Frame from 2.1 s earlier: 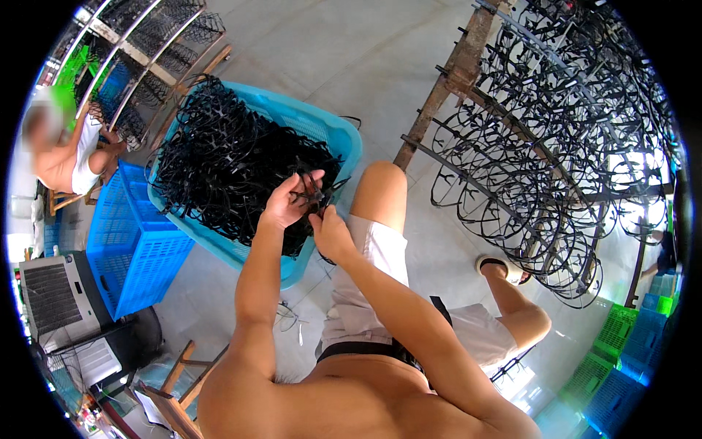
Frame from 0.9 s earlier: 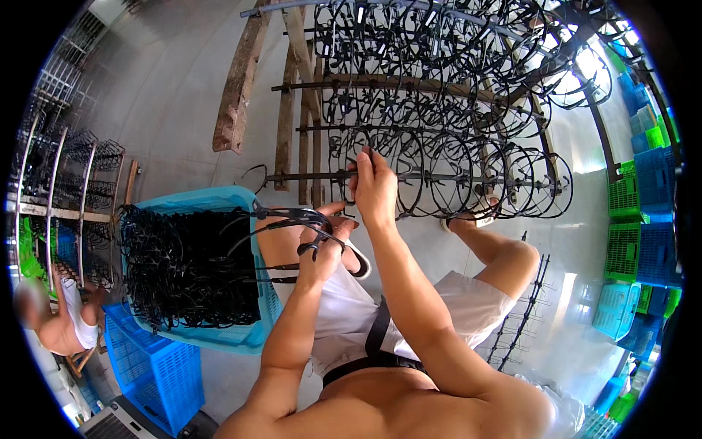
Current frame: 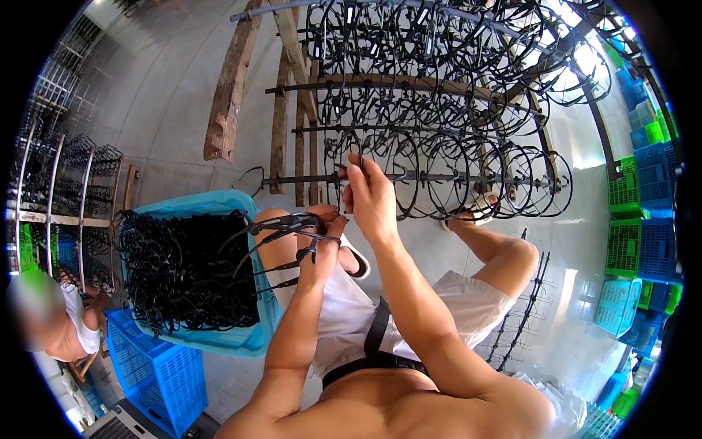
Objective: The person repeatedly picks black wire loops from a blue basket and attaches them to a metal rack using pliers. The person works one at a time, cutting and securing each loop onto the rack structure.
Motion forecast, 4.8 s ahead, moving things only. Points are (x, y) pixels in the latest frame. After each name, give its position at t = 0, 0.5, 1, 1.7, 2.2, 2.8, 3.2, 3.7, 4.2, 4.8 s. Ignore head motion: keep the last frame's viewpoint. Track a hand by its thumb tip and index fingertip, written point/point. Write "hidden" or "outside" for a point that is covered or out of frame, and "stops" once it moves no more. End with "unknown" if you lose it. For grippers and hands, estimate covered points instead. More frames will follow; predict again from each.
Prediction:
bunch of black plastic eyeglass frames: (287, 237) (283, 227) (261, 219) (272, 209) (278, 206) (229, 209) (224, 184) (68, 215) hidden hidden
metal hook rod full of black frames: (417, 177) (417, 177) (417, 177) (417, 177) (417, 177) (417, 177) (412, 176) (455, 158) hidden hidden
black plastic eyeglass frame: (356, 176) (360, 181) (345, 179) (342, 186) (344, 188) (337, 185) (337, 185) hidden hidden hidden
left hand: (341, 220)/(334, 210) (340, 210)/(329, 200) (302, 202)/(301, 204) (326, 208)/(324, 205) (329, 201)/(327, 199) (275, 194)/(270, 190) (254, 185)/(255, 187) (94, 174)/(108, 188) unknown
right hand: (353, 170)/(349, 165) (350, 217)/(354, 194) (339, 211)/(344, 186) (350, 223)/(351, 205) (338, 215)/(343, 206) (451, 279)/(444, 258) (533, 192)/(540, 176) (622, 211)/(625, 208) unknown

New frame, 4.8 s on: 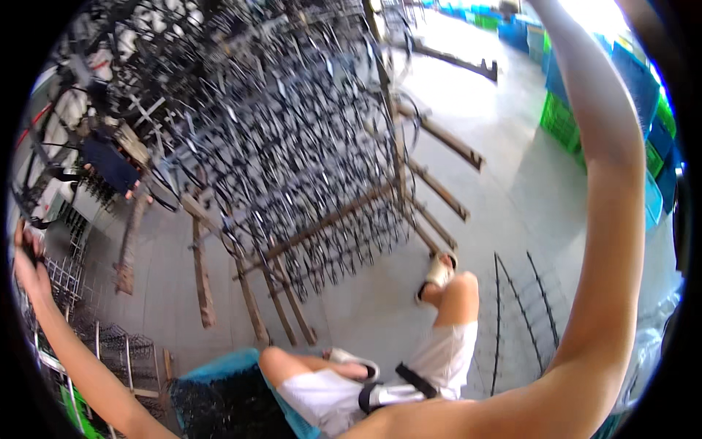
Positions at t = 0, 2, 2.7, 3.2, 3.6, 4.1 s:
bunch of black plastic eyeglass frames: (35, 225) (310, 341) (323, 352) (354, 318) (259, 328) (262, 353)
black metal rod with wire hooks: (498, 324) (489, 341) (494, 307) (548, 293) (423, 282) (369, 296)
left hand: (24, 241)/(26, 228) (330, 334)/(334, 336) (345, 348)/(349, 349) (386, 321)/(387, 315) (280, 315)/(292, 306) (277, 346)/(282, 336)
right hand: outside (493, 405)/(494, 414) (491, 380)/(483, 396) (570, 409)/(567, 421) (580, 300)/(599, 302) (477, 238)/(500, 236)

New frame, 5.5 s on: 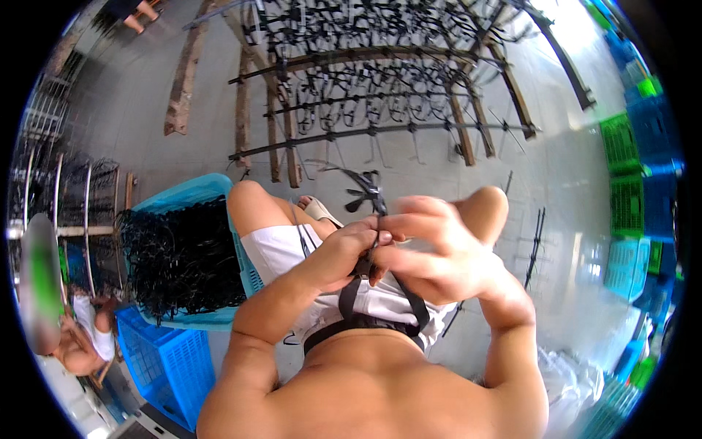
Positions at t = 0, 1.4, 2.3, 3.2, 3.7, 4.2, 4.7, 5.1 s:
bunch of black plastic eyeglass frames: (367, 209) (399, 230) (443, 175) (444, 169) (435, 230) (390, 258) (400, 216) (408, 207)
black plastic eyeglass frame: (378, 225) (541, 142) (513, 134) (519, 125) stops
black plastic eyeglass frame: hidden hidden hidden hidden (493, 164) (507, 223) (511, 124) (481, 125)
left hand: (380, 232)/(394, 238) (459, 226)/(455, 219) (482, 165)/(477, 163) (487, 169)/(482, 166) (471, 211)/(472, 173) (458, 263)/(474, 241) (445, 175)/(443, 156) (450, 166)/(446, 161)
right hand: (415, 254)/(399, 235) (561, 132)/(554, 127) (515, 123)/(515, 123) (524, 130)/(530, 119) (484, 194)/(481, 202) (491, 224)/(498, 191) (518, 117)/(508, 120) (471, 109)/(466, 116)

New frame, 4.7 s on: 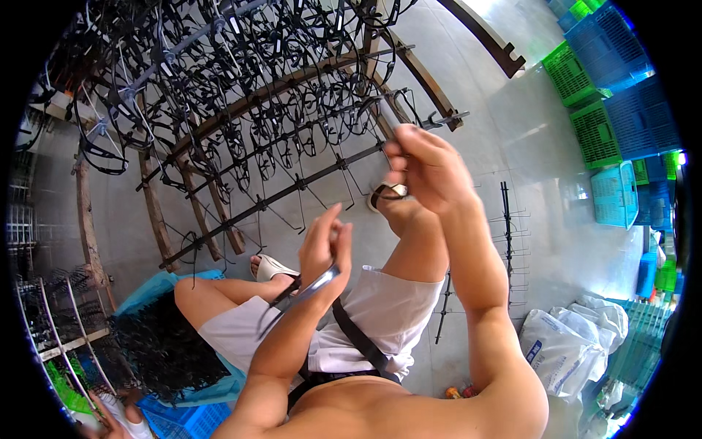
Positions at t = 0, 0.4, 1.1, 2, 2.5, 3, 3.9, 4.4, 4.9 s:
bunch of black plastic eyeglass frames: (305, 292) (319, 272) (320, 269) (323, 265) (310, 264) (313, 259) hidden hidden hidden
black plastic eyeglass frame: (389, 154) (365, 160) (384, 162) (374, 159) (367, 155) (374, 158) (377, 145) stops
black plastic eyeglass frame: hidden hidden hidden hidden hidden hidden (296, 290) (325, 271) (329, 184)
left hand: (344, 229)/(336, 208) (354, 208)/(350, 203) (349, 202)/(347, 198) (353, 204)/(351, 199) (351, 207)/(349, 202) (345, 196)/(342, 191) (294, 306)/(287, 241) (291, 324)/(305, 258) (318, 239)/(302, 223)
right hand: (410, 128)/(399, 137) (358, 134)/(357, 143) (376, 140)/(374, 147) (365, 134)/(363, 143) (353, 129)/(354, 137) (366, 138)/(365, 147) (346, 266)/(340, 263) (347, 298)/(330, 290) (313, 157)/(313, 157)

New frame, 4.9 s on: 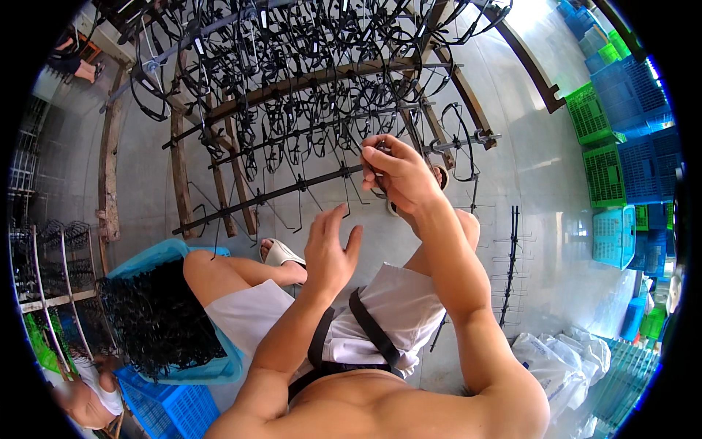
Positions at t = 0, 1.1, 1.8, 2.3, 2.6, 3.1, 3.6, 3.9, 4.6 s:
bunch of black plastic eyeglass frames: hidden hidden hidden hidden hidden (197, 307) (192, 313) (199, 318) (205, 322)
left hand: (356, 227)/(344, 209) (345, 216)/(341, 213) (346, 207)/(343, 204) (243, 274)/(235, 266) (201, 300)/(183, 290) (198, 310)/(187, 297) (185, 308)/(186, 303) (182, 315)/(181, 309) (180, 302)/(176, 297)
right hand: (372, 147)/(369, 147) (380, 150)/(381, 148) (385, 157)/(386, 158) (409, 163)/(420, 141) (286, 275)/(279, 264) (198, 305)/(203, 295) (182, 301)/(184, 299) (190, 300)/(193, 302) (195, 305)/(195, 302)

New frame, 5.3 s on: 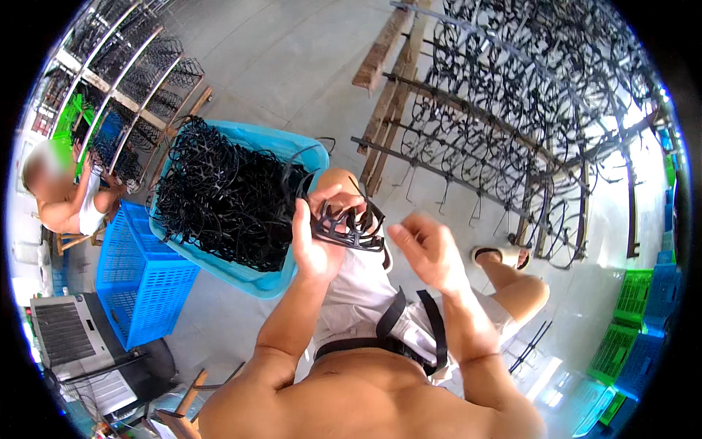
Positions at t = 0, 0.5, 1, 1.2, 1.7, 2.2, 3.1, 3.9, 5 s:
bunch of black plastic eyeglass frames: (342, 219) (364, 231) (398, 244) (423, 221) (443, 238) (424, 228) (422, 222) (421, 217) (424, 237)
black plastic eyeglass frame: hidden (410, 257) (552, 223) (519, 197) (519, 210) (505, 195) (510, 209) (513, 208) (518, 205)
left hand: (296, 205)/(338, 189) (396, 252)/(388, 203) (455, 242)/(459, 226) (470, 225)/(471, 215) (477, 253)/(484, 234) (466, 226)/(468, 215) (471, 214)/(471, 209) (469, 224)/(469, 210) (430, 273)/(442, 246)
right hand: (387, 237)/(393, 226) (426, 278)/(422, 276) (556, 233)/(554, 209) (520, 189)/(516, 178) (523, 196)/(514, 187) (507, 184)/(503, 176) (509, 199)/(504, 193) (516, 191)/(511, 185) (443, 268)/(450, 257)

